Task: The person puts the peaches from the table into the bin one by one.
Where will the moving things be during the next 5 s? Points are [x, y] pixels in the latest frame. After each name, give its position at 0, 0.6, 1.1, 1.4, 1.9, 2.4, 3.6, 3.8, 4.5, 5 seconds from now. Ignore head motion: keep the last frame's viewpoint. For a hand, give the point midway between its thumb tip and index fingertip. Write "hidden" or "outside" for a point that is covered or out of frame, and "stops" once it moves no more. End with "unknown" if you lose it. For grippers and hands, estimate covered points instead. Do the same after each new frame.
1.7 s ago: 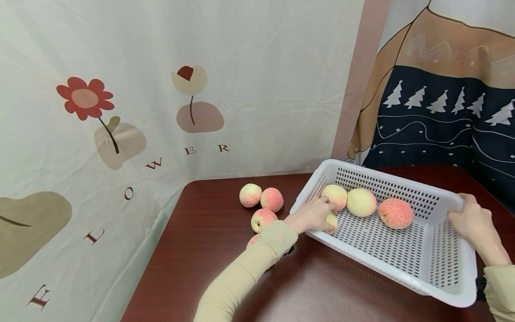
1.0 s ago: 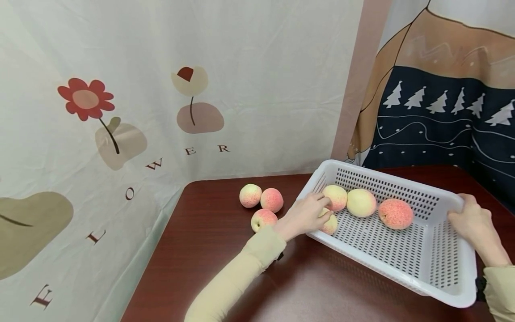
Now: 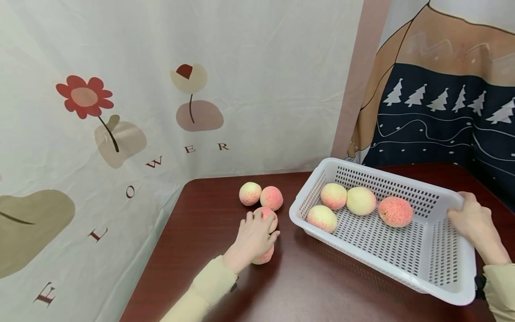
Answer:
pink speckled peach: [261, 250] [261, 250] [260, 247] [260, 247] [261, 247] [265, 242] [291, 217] [301, 213] [337, 215] [352, 225]
left hand: [269, 227] [263, 236] [266, 247] [265, 248] [264, 250] [266, 245] [293, 220] [301, 220] [341, 218] [355, 231]

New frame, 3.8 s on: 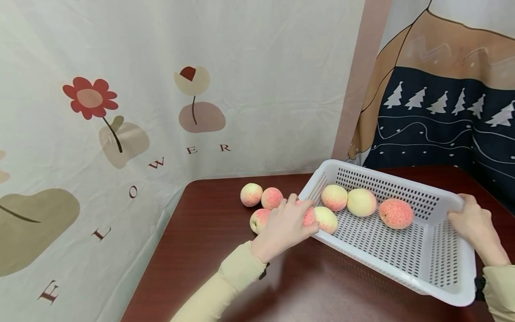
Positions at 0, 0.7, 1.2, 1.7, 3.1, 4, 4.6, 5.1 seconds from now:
pink speckled peach: [303, 214] [338, 215] [353, 226] [361, 228] [354, 232] [352, 233] stops
left hand: [302, 221] [341, 219] [356, 232] [368, 234] [360, 234] [366, 233] [358, 223] [329, 217]

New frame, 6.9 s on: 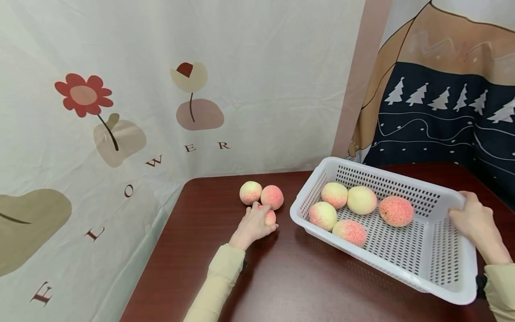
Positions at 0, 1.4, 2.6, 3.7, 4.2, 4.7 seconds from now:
yellow-pink peach with stem: [264, 218] [274, 201] [364, 219] [396, 236] [390, 238] [387, 236]
left hand: [267, 220] [277, 204] [370, 223] [404, 247] [398, 242] [394, 237]

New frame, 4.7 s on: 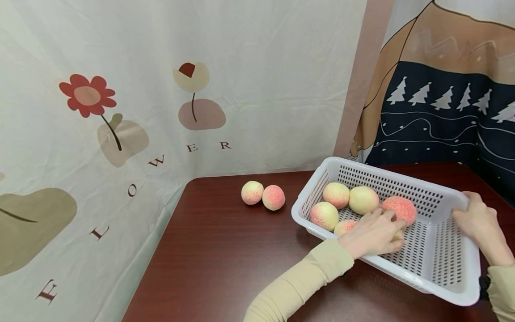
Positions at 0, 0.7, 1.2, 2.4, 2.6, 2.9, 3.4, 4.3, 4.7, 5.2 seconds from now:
mostly yellow peach: [252, 192] [252, 192] [252, 192] [252, 192] [252, 192] [252, 191] [253, 189] [254, 179] [270, 169] [308, 177]
left hand: [397, 238] [399, 232] [388, 228] [277, 178] [264, 179] [256, 179] [252, 182] [253, 173] [271, 164] [312, 176]

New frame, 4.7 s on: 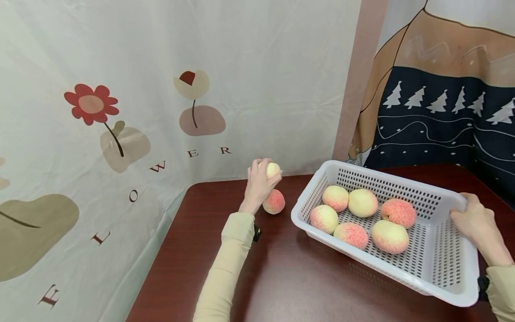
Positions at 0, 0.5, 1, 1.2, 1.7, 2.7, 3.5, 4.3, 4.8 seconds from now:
mostly yellow peach: [270, 173] [307, 180] [361, 201] [379, 209] [423, 233] [430, 258] [429, 268] [396, 256] [396, 256]
left hand: [271, 168] [311, 179] [366, 205] [387, 213] [434, 242] [439, 266] [440, 263] [423, 246] [378, 217]

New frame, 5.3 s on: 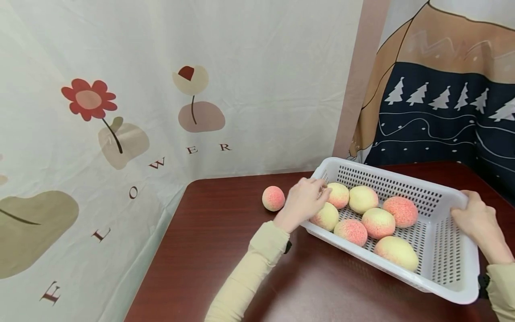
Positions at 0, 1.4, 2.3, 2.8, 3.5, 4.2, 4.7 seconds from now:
mostly pink peach: [274, 199] [274, 196] [301, 169] [351, 168] [414, 200] [433, 228] [430, 231]
left hand: [322, 189] [277, 195] [303, 167] [356, 168] [426, 206] [445, 238] [437, 242]

